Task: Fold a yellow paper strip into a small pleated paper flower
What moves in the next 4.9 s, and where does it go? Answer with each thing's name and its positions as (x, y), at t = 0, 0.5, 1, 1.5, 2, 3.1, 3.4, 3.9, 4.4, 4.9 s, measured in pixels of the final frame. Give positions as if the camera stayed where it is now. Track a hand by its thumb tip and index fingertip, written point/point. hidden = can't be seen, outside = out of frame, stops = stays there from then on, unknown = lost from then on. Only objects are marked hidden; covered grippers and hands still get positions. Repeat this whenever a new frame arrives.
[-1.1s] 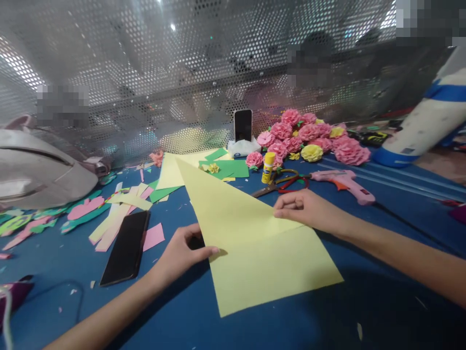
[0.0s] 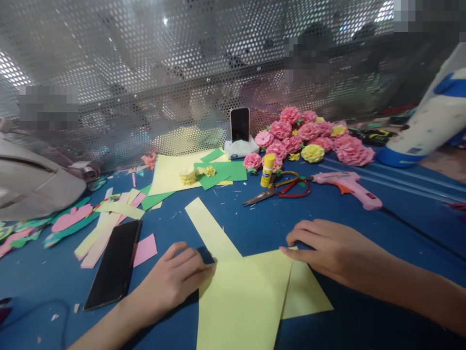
large creased yellow paper sheet: (251, 294) (252, 305) (240, 299) (244, 289) (256, 280) (250, 256) (246, 248) (247, 245) (249, 263) (256, 273)
left hand: (203, 273)/(212, 273) (239, 273)/(229, 270) (281, 257)/(271, 255) (255, 239)/(245, 253) (211, 251)/(205, 263) (208, 246)/(221, 252) (205, 239)/(218, 238) (211, 243)/(209, 241) (209, 243)/(220, 246) (205, 250)/(220, 246)
right hand: (304, 252)/(287, 256) (287, 253)/(298, 252) (283, 246)/(287, 249) (283, 224)/(291, 228) (291, 212)/(296, 213) (270, 239)/(266, 228) (254, 227)/(249, 218) (258, 229)/(257, 223) (268, 230)/(258, 238) (311, 233)/(280, 233)

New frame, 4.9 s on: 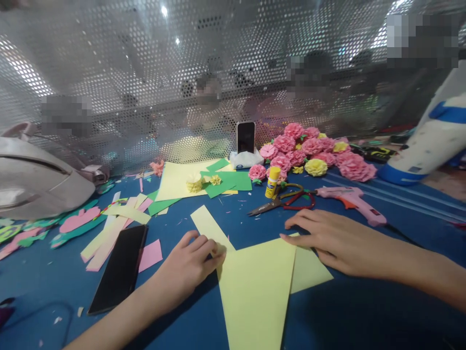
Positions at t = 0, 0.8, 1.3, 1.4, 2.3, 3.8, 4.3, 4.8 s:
large creased yellow paper sheet: (262, 284) (263, 290) (262, 291) (261, 292) (234, 280) (245, 275) (238, 276) (244, 275)
left hand: (211, 258)/(226, 255) (200, 264)/(221, 262) (199, 271)/(221, 268) (206, 274)/(220, 269) (268, 226)/(264, 231) (208, 238)/(203, 249) (223, 241)/(224, 247) (280, 226)/(273, 234)
right hand: (316, 246)/(285, 245) (296, 240)/(299, 236) (294, 238)/(299, 240) (294, 238)/(300, 240) (270, 225)/(277, 226) (287, 219)/(292, 222) (284, 223)/(287, 226) (288, 223)/(291, 227)

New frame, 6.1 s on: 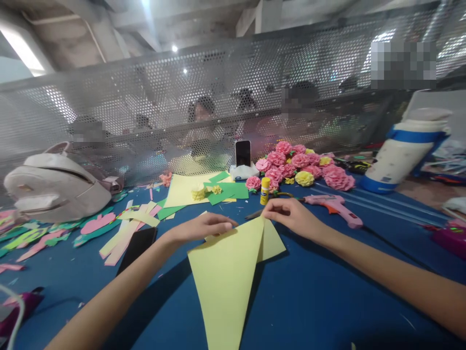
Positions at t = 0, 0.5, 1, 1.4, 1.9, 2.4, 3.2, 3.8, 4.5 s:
large creased yellow paper sheet: (229, 267) (236, 261) (264, 276) (257, 266) (253, 266) (249, 258) (235, 246) (230, 258) (245, 253)
left hand: (232, 226)/(237, 230) (244, 218)/(241, 236) unknown
right hand: (262, 214)/(265, 219) (257, 213)/(256, 219) (249, 215)/(243, 213) (257, 217)/(242, 213) (252, 217)/(240, 222) (254, 240)/(236, 229) (259, 209)/(257, 211) (244, 213)/(239, 208) (254, 205)/(250, 200)

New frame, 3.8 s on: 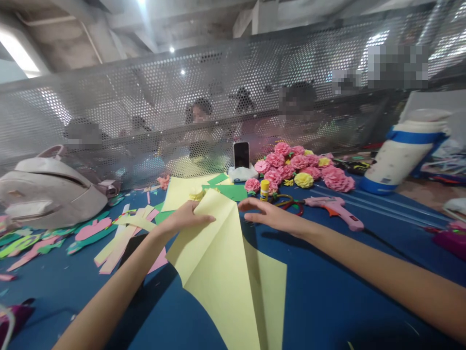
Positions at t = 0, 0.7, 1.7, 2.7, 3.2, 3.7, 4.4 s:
large creased yellow paper sheet: (229, 264) (244, 259) (233, 268) (240, 275) (240, 281) stops
left hand: (214, 219)/(212, 218) (189, 214)/(204, 210) (204, 230)/(202, 224) (206, 240)/(203, 240) (203, 240)/(211, 239) (180, 234)/(211, 229) (226, 276)/(237, 252)
right hand: (243, 218)/(237, 212) (253, 209)/(249, 204) (253, 227)/(255, 226) (253, 227)/(260, 228) (253, 222)/(253, 225) (259, 227)/(249, 233) (242, 272)/(230, 240)

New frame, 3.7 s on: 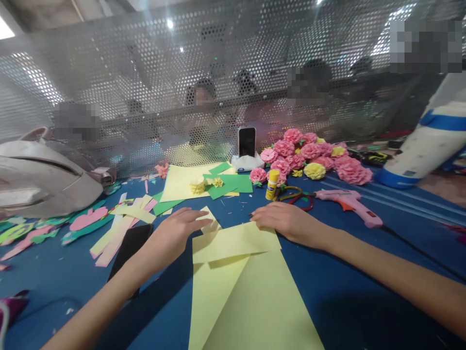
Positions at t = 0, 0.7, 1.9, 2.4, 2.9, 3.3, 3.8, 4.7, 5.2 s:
large creased yellow paper sheet: (244, 282) (245, 282) (240, 270) (240, 272) (241, 271) (245, 272) (244, 280) (251, 271) (251, 276)
left hand: (180, 229)/(215, 224) (232, 275)/(244, 249) (230, 275)/(243, 245) (229, 274)/(242, 244) (232, 287)/(222, 238) (223, 271)/(209, 236) (221, 239)/(214, 231) (249, 211)/(247, 216) (248, 214)/(248, 220)
right hand: (268, 222)/(256, 228) (249, 270)/(236, 236) (248, 269)/(234, 234) (248, 265)/(234, 230) (256, 266)/(255, 224) (268, 248)/(267, 224) (259, 231)/(261, 228) (253, 208)/(255, 213) (256, 214)/(259, 219)

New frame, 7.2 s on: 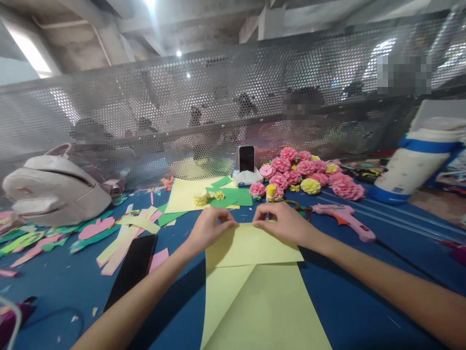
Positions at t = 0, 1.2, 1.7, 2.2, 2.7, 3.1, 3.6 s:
large creased yellow paper sheet: (256, 277) (260, 263) (261, 263) (254, 271) (244, 275) (241, 268) (242, 269)
left hand: (236, 222)/(235, 228) (224, 216)/(223, 222) (222, 215)/(221, 222) (221, 226)/(227, 229) (230, 223)/(229, 232) (225, 219)/(224, 227) (227, 220)/(230, 228)
right hand: (254, 222)/(257, 226) (260, 212)/(262, 216) (259, 213)/(263, 217) (256, 220)/(259, 225) (254, 219)/(257, 223) (259, 210)/(264, 213) (254, 213)/(258, 219)

